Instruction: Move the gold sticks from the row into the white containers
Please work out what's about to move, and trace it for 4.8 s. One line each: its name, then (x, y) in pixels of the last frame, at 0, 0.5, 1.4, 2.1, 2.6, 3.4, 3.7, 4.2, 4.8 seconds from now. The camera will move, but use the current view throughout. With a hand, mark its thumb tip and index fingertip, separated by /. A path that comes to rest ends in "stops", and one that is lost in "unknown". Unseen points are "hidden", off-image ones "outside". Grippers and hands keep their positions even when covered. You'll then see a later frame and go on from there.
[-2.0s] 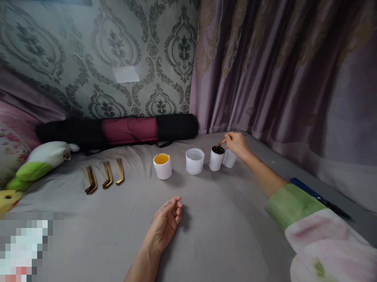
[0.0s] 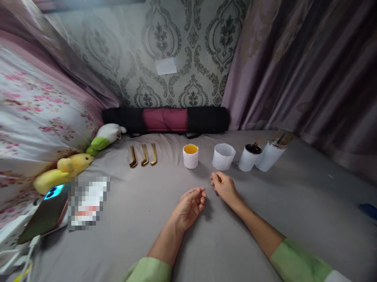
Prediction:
left hand: (201, 189)/(204, 189) (193, 179)/(192, 180) (162, 167)/(163, 166) (155, 161)/(155, 160) stops

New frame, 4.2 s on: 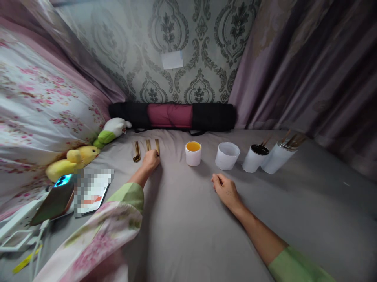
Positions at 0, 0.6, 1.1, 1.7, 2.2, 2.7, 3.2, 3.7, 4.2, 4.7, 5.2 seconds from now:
thin gold stick: hidden hidden hidden (158, 147) (159, 147) (161, 149) (164, 152) (167, 155) (171, 160) (176, 162) (181, 165)
left hand: (157, 157)/(159, 156) (158, 156)/(160, 156) (159, 156)/(159, 156) (159, 156)/(160, 156) (162, 154)/(162, 154) (165, 154)/(164, 155) (168, 158)/(167, 158) (172, 162)/(172, 161) (179, 167)/(179, 165) (185, 170)/(186, 169) (191, 174)/(192, 172)

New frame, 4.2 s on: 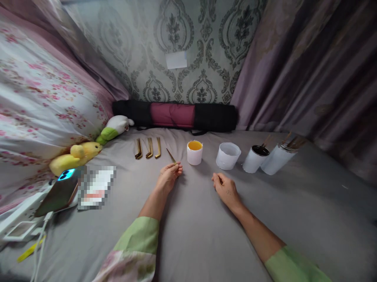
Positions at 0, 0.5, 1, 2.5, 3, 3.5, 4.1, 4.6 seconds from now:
thin gold stick: (173, 158) (177, 160) (183, 163) (199, 154) (208, 161) (217, 166) (221, 171) (222, 172)
left hand: (180, 165)/(180, 163) (186, 169)/(187, 167) (192, 172)/(193, 170) (194, 179)/(199, 174) (195, 181)/(200, 175) (198, 183)/(203, 177) stops
right hand: (215, 175)/(213, 181) (215, 175)/(213, 181) (215, 175)/(212, 181) (216, 175)/(212, 178) (216, 175)/(212, 176) stops

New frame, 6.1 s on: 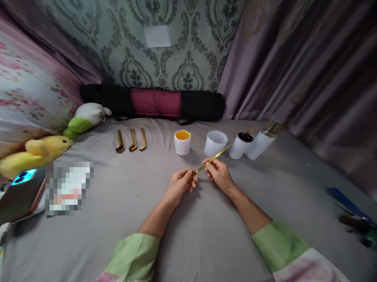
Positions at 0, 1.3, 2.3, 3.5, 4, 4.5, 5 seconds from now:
thin gold stick: (213, 159) (214, 167) (216, 167) (226, 162) (246, 151) (261, 140) (274, 131)
left hand: (194, 170)/(197, 172) (201, 181)/(203, 180) (201, 180)/(202, 180) (198, 178)/(201, 177) stops
right hand: (207, 163)/(204, 163) (217, 163)/(214, 164) (238, 149)/(231, 151) (252, 144)/(247, 148) (280, 133)/(272, 137) (302, 122)/(293, 128) (320, 112)/(309, 118)

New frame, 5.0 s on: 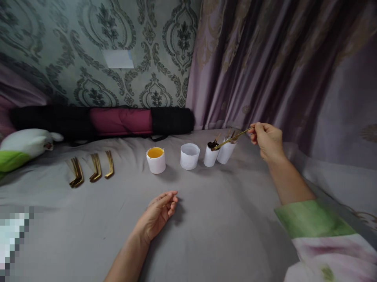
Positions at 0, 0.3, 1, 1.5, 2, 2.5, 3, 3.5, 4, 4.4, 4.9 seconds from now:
thin gold stick: (232, 138) (233, 135) (225, 136) (221, 141) (218, 142) stops
right hand: (256, 121)/(252, 126) (257, 116)/(252, 120) (239, 120)/(234, 124) (228, 127)/(225, 130) (224, 131)/(221, 133) (223, 133)/(219, 135) (222, 134)/(219, 137) (222, 136)/(219, 140) (222, 137)/(219, 142) (224, 137)/(220, 140) (225, 136)/(221, 137)

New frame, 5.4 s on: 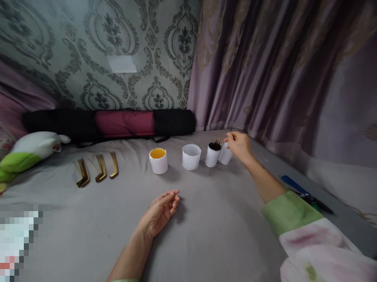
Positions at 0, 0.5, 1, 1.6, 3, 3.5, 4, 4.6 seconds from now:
left hand: (175, 194)/(178, 192) (175, 194)/(177, 192) (175, 195)/(176, 193) (174, 194)/(176, 192) (118, 175)/(119, 174) (113, 173)/(115, 172) stops
right hand: (229, 134)/(225, 140) (224, 139)/(220, 142) (202, 160)/(201, 164) (184, 178)/(184, 184) (183, 180)/(183, 186) stops

